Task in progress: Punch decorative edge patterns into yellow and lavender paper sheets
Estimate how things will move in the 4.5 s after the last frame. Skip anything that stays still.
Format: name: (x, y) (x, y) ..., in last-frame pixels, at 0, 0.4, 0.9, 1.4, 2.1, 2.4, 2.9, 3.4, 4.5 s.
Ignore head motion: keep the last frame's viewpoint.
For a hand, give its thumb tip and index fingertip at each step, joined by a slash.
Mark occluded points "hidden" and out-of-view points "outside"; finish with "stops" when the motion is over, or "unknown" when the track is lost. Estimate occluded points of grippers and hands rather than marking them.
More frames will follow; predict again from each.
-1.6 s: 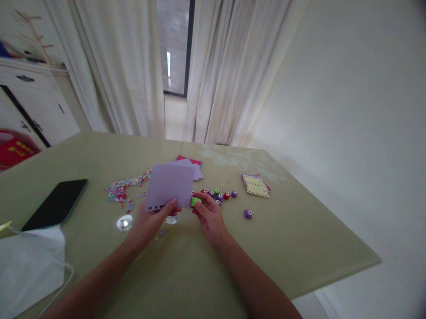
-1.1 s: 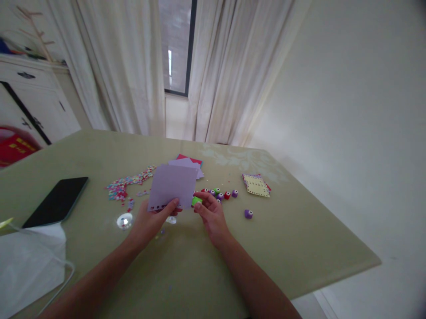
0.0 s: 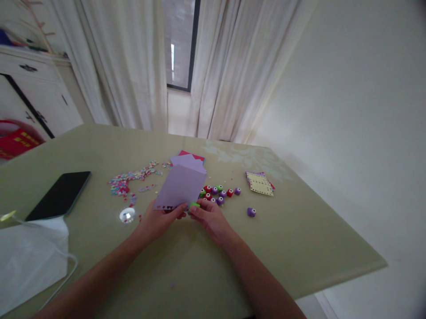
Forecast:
lavender paper sheet: (181, 188) (181, 192) (182, 190) (177, 188) (162, 179) (164, 178) (168, 182) (173, 185) (179, 185)
green craft punch: (194, 206) (196, 209) (197, 207) (200, 205) (239, 211) stops
red craft punch: hidden (206, 200) (206, 200) (206, 200) (206, 200) (205, 202) (203, 198) (197, 199) (192, 204)
left hand: (188, 204)/(183, 208) (189, 207)/(184, 212) (186, 203)/(182, 211) (184, 199)/(180, 213) (176, 189)/(174, 196) (175, 189)/(174, 195) (177, 191)/(175, 199) (184, 200)/(181, 205) (186, 203)/(183, 208)
right hand: (190, 209)/(189, 207) (187, 210)/(188, 213) (188, 206)/(192, 218) (193, 204)/(194, 209) (236, 207)/(236, 205) (205, 200)/(208, 198) (198, 203)/(201, 199) (191, 202)/(201, 198) (185, 208)/(188, 206)

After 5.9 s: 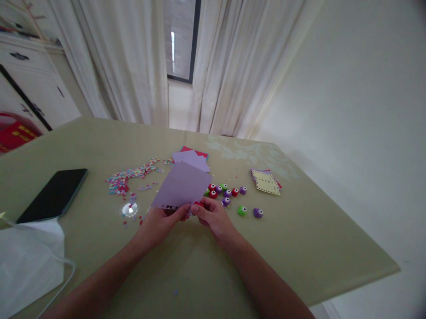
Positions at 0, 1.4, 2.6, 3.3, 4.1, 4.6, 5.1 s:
lavender paper sheet: (182, 186) (169, 180) (182, 184) (187, 188) (172, 180) (176, 181) (173, 179)
red craft punch: (198, 206) (191, 229) stops
purple craft punch: hidden (200, 203) (197, 204) (197, 207) (195, 215) stops
left hand: (191, 205)/(186, 212) (182, 197)/(177, 210) (191, 207)/(188, 208) (196, 208)/(193, 209) (186, 201)/(182, 211) (188, 199)/(186, 203) (187, 198)/(183, 202)
right hand: (191, 205)/(194, 209) (197, 206)/(196, 196) (194, 205)/(192, 206) (192, 206)/(193, 206) (193, 211)/(192, 208) (205, 199)/(205, 189) (202, 199)/(210, 193)

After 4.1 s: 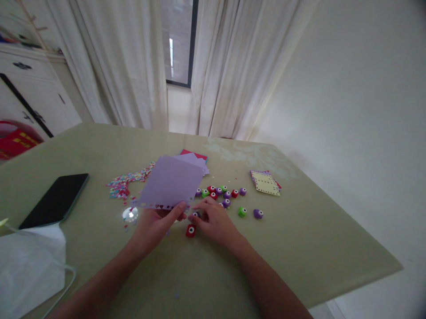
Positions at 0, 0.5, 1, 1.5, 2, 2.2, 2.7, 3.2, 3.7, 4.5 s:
lavender paper sheet: (171, 183) (175, 183) (172, 181) (174, 182) (160, 175) (154, 174) (144, 169) (188, 222) (171, 199) (163, 184)
red craft punch: (191, 231) (191, 231) (191, 231) (191, 231) (191, 231) (180, 227) (150, 222) (150, 222) hidden hidden
green craft punch: (205, 193) (204, 195) (207, 195) (202, 198) (200, 223) (188, 226) (195, 210) (202, 192) (204, 192) (199, 196)
left hand: (186, 203)/(182, 213) (188, 201)/(185, 205) (186, 200)/(183, 203) (187, 203)/(184, 207) (175, 194)/(174, 201) (171, 189)/(169, 196) (165, 185)/(164, 190) (197, 226)/(193, 229) (181, 208)/(184, 223) (177, 198)/(177, 215)
right hand: (193, 213)/(192, 209) (204, 201)/(204, 190) (201, 200)/(209, 194) (197, 204)/(198, 195) (191, 233)/(192, 217) (178, 229)/(180, 222) (183, 209)/(186, 197) (197, 198)/(197, 187) (196, 195)/(200, 190) (201, 189)/(200, 190)

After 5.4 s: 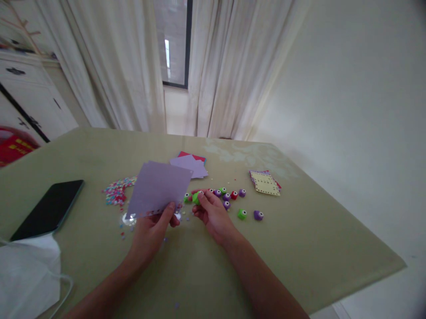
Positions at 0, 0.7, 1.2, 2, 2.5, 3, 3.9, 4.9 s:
lavender paper sheet: (159, 188) (163, 187) (166, 186) (171, 191) (173, 191) (173, 193) (170, 193) (152, 192)
green craft punch: (196, 198) (192, 199) (190, 199) (193, 199) (192, 199) (192, 203) (192, 203) (182, 223)
left hand: (176, 203)/(174, 222) (176, 204)/(175, 220) (177, 204)/(175, 217) (182, 207)/(176, 216) (184, 209)/(178, 219) (186, 208)/(181, 216) (183, 208)/(179, 221) (171, 201)/(173, 222)
right hand: (197, 193)/(193, 193) (189, 202)/(188, 199) (191, 198)/(189, 199) (194, 196)/(192, 197) (193, 196)/(193, 201) (187, 203)/(188, 207) (188, 202)/(190, 205) (188, 203)/(185, 192)

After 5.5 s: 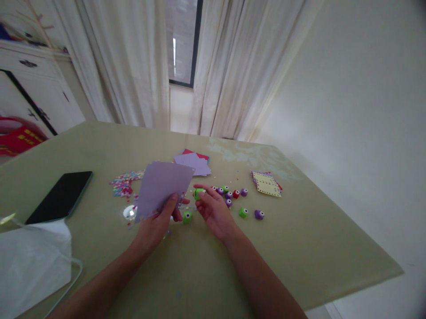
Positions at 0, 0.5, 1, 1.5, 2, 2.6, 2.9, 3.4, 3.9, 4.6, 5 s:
lavender paper sheet: (163, 187) (171, 186) (178, 191) (181, 190) (176, 185) (171, 184) (172, 182) (167, 181) (167, 182) (170, 183) (174, 184)
green craft punch: (198, 193) (196, 194) (196, 197) (197, 199) (199, 196) (194, 209) stops
purple craft punch: hidden hidden hidden hidden hidden (199, 193) (199, 193) (198, 192) (207, 197) (198, 196) (199, 197)
left hand: (177, 195)/(182, 208) (182, 199)/(179, 223) (186, 202)/(185, 214) (188, 204)/(187, 209) (186, 201)/(184, 208) (182, 200)/(180, 215) (184, 200)/(182, 213) (177, 194)/(177, 205) (176, 195)/(178, 206) (179, 196)/(179, 206) (180, 197)/(179, 206)
right hand: (198, 191)/(195, 186) (195, 197)/(194, 191) (191, 200)/(194, 199) (192, 199)/(194, 199) (194, 196)/(196, 196) (187, 207)/(187, 209) (198, 199)/(198, 188) (195, 195)/(201, 188) (195, 195)/(197, 193) (192, 201)/(193, 197) (194, 199)/(196, 201)

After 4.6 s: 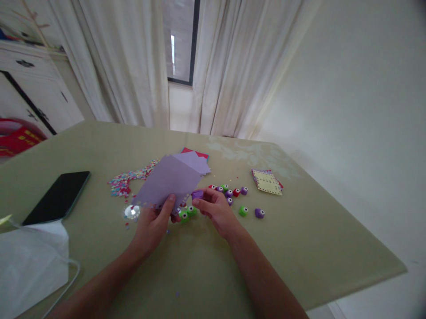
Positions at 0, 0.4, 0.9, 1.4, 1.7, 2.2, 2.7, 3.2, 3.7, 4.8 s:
lavender paper sheet: (168, 182) (173, 183) (170, 182) (174, 187) (179, 190) (179, 189) (180, 189) (172, 185) (169, 184) (155, 182)
purple craft punch: (197, 195) (197, 195) (196, 195) (197, 195) (197, 196) (196, 197) (196, 198) (205, 212) stops
red craft punch: (212, 188) (212, 188) (212, 188) (212, 188) (212, 188) (212, 188) (212, 188) (213, 191) (215, 190) (171, 203)
left hand: (177, 195)/(177, 205) (179, 196)/(178, 205) (177, 195)/(176, 205) (181, 199)/(180, 208) (183, 200)/(182, 209) (184, 201)/(181, 210) (185, 202)/(183, 208) (180, 197)/(176, 207) (178, 197)/(176, 209) (163, 189)/(169, 200)
right hand: (190, 200)/(192, 196) (193, 198)/(195, 200) (192, 198)/(193, 200) (194, 195)/(196, 194) (193, 196)/(195, 197) (194, 195)/(195, 200) (192, 196)/(194, 198) (198, 190)/(203, 193) (209, 188)/(206, 187) (197, 196)/(199, 191)

